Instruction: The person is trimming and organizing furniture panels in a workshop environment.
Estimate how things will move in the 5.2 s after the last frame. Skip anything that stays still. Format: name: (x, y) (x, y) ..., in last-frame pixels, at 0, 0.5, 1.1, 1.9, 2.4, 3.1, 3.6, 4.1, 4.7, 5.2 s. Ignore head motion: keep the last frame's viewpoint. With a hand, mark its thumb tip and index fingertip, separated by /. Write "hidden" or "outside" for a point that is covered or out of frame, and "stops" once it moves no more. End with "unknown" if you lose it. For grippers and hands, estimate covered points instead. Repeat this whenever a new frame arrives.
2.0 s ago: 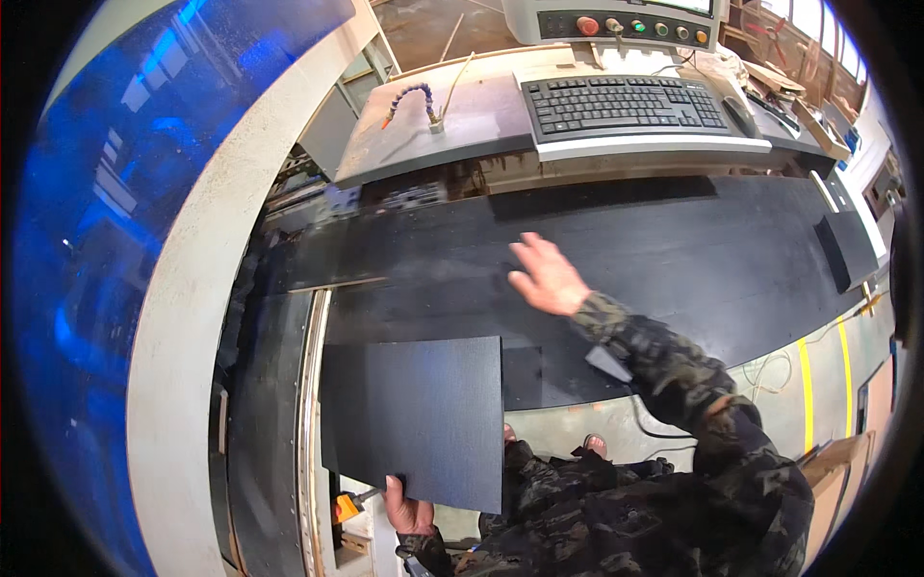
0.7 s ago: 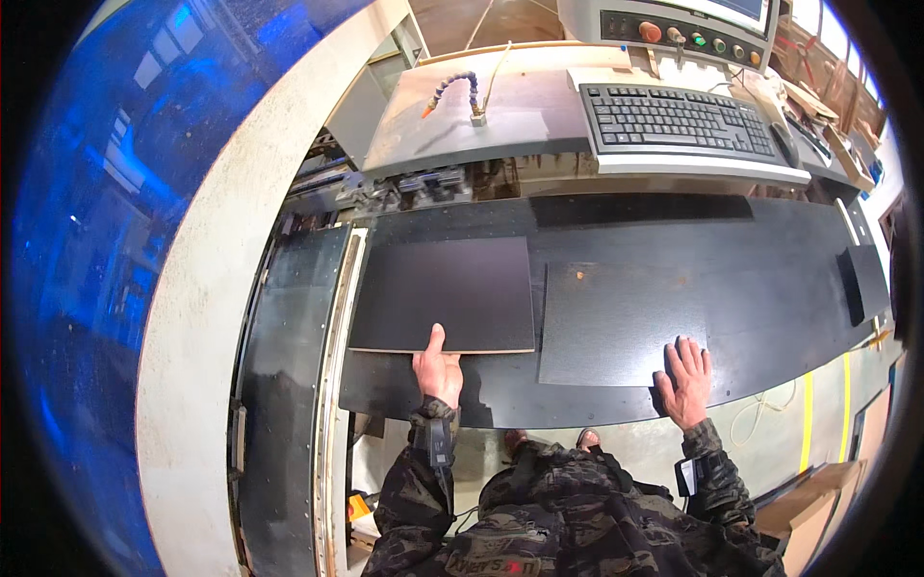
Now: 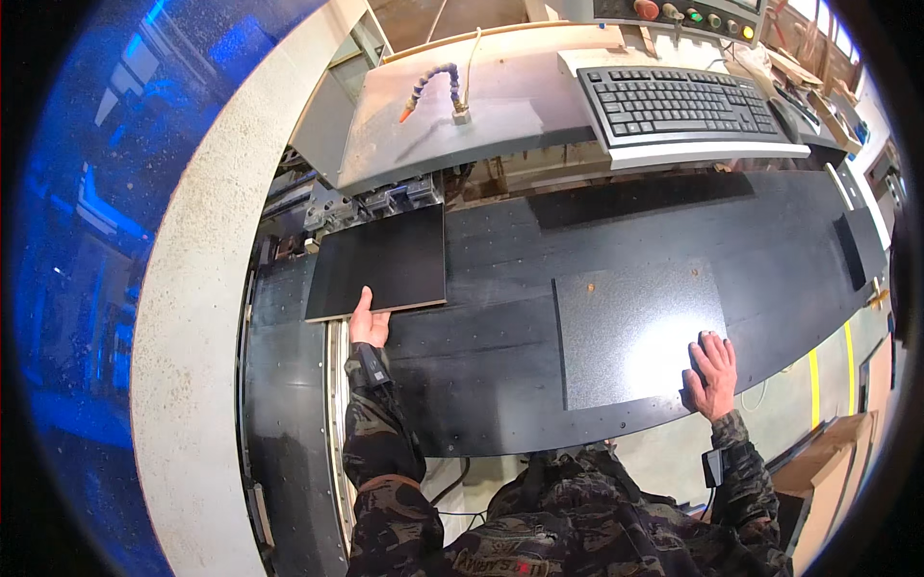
black panel with drilled holes: (642, 335) (642, 335) (648, 338) (660, 338) (743, 307) (854, 247) (851, 249) (861, 247) (860, 239) (860, 239)
yellow air blow gun: (876, 299) (876, 299) (876, 299) (876, 299) (876, 299) (876, 299) (879, 311) (887, 289) (873, 235) (850, 238)
left hand: (365, 287)/(374, 288) (450, 283)/(401, 292) unknown
right hand: (690, 374)/(696, 347) (691, 375)/(695, 346) (689, 378)/(694, 351) (697, 358)/(719, 338) (817, 349)/(824, 328) (873, 320)/(871, 323) (874, 304)/(876, 304) (890, 295)/(892, 292) (880, 246)/(880, 245) (870, 248)/(869, 245)

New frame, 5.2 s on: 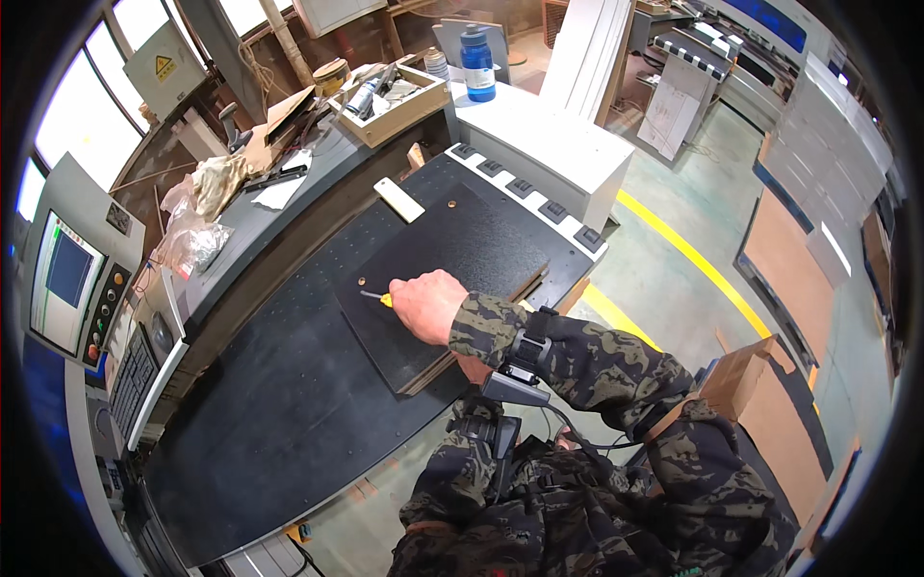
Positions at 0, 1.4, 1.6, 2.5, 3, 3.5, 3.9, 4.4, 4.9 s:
yellow air blow gun: (387, 300) (493, 342) (493, 342) hidden hidden hidden hidden hidden hidden
left hand: (506, 335)/(491, 313) (564, 420)/(553, 409) (626, 368)/(614, 360) (716, 172)/(711, 175) (760, 128)/(757, 131) (776, 90)/(774, 91) (770, 57)/(767, 55) (725, 37)/(718, 33) (716, 38)/(706, 32)
right hand: (413, 299)/(417, 290) (640, 323)/(635, 306) (711, 309)/(709, 304) (776, 320)/(773, 320) (792, 163)/(790, 164) (782, 108)/(779, 104) (773, 89)/(770, 86) (755, 55)/(755, 59) (751, 58)/(751, 61)

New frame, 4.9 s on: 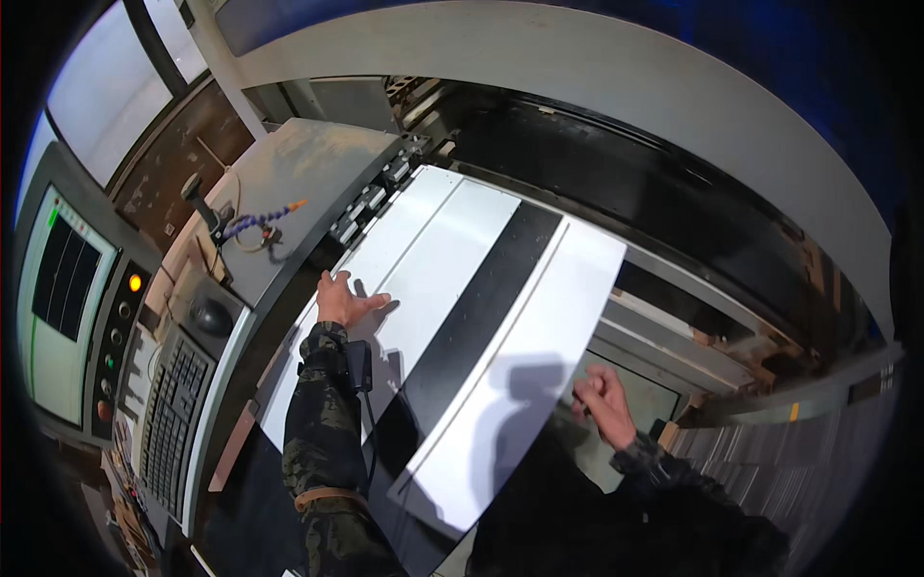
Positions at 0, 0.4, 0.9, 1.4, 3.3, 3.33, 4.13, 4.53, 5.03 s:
long white grooved panel: (368, 267) (371, 274) (301, 388) outside stops
long white grooved panel: (513, 368) (513, 368) (513, 368) (502, 403) (450, 232) (444, 236) (411, 268) (410, 260) (517, 340)
left hand: (384, 300)/(343, 278) (392, 283)/(353, 267) (312, 457)/(253, 396) outside (462, 299)/(440, 274) (463, 298)/(441, 273) (467, 304)/(429, 283) outside outside
right hand: (579, 386)/(585, 374) (617, 348)/(611, 348) (615, 331)/(606, 331) (565, 332)/(574, 339) (494, 200)/(490, 206) (486, 205)/(483, 211) (454, 262)/(456, 241) (510, 225)/(497, 203) (562, 271)/(555, 237)

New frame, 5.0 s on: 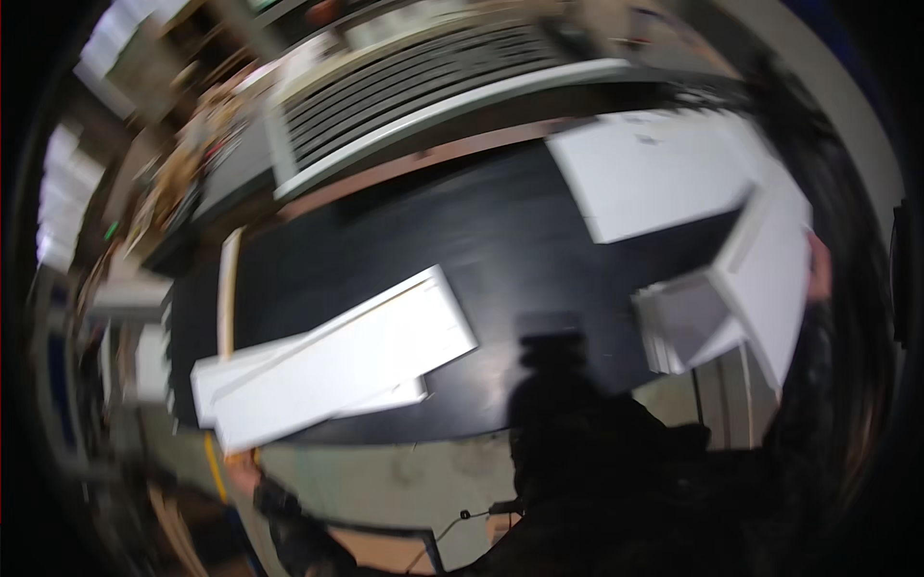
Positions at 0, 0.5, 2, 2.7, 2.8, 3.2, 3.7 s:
long white grooved panel: (765, 267) (760, 284) (771, 257) (753, 284) stops
yellow air blow gun: (240, 459) hidden (753, 134) (741, 135) stops
left hand: (244, 447)/(236, 441) (271, 474)/(259, 458) (710, 157)/(693, 156) (697, 156)/(678, 149) (702, 158)/(685, 152) (698, 167)/(682, 160) (698, 172)/(681, 166)
right hand: (797, 257)/(807, 233) (795, 219)/(782, 217) (800, 266)/(793, 273) (784, 168)/(779, 161) (750, 148)/(758, 133) (720, 159)/(715, 137) (730, 152)/(732, 145)

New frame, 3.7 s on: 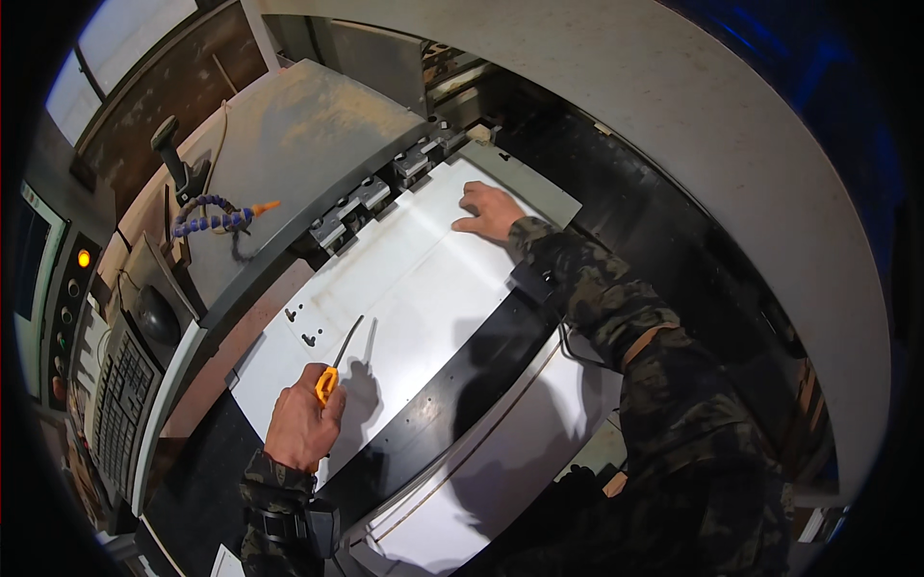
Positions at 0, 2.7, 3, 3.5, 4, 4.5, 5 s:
long white grooved panel: (491, 462) (494, 465) (504, 466) (573, 442) (505, 321) (390, 257) (393, 254)
right hand: (456, 225)/(462, 206) (622, 401)/(620, 409) (581, 416)/(591, 416) (605, 424)/(608, 424) (603, 289)/(595, 286) (426, 230)/(432, 234) (396, 257)/(408, 273)

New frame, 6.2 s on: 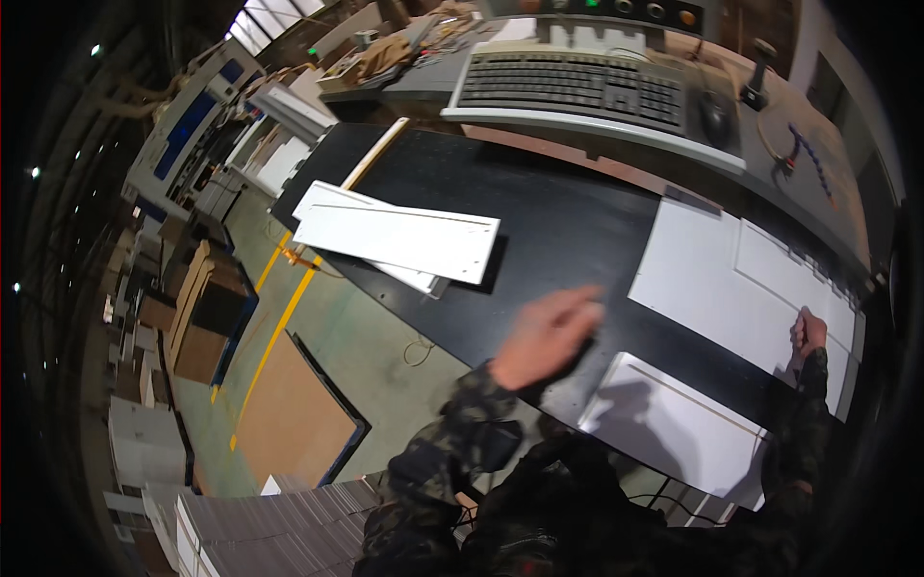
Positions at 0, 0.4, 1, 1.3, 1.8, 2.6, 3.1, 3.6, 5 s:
long white grooved panel: (801, 281) (784, 343) stops
yellow air blow gun: (296, 258) (296, 258) (296, 258) (295, 250) (292, 230) (290, 226) (360, 250) (388, 300) (328, 304)
left hand: (592, 315)/(593, 292) (360, 250)/(348, 264) (340, 223)/(332, 230) (298, 233)/(285, 240) (293, 221)/(295, 212) (360, 253)/(360, 232) (360, 253)/(356, 235) (360, 250)/(357, 233) (335, 254)/(332, 231)
right hand: (802, 303)/(800, 321) (579, 242)/(599, 268) (455, 262)/(480, 283) (482, 270)/(502, 283) (439, 245)/(457, 226) (284, 232)/(295, 209) (333, 255)/(367, 244) (351, 299)/(387, 293) (307, 309)/(316, 290)

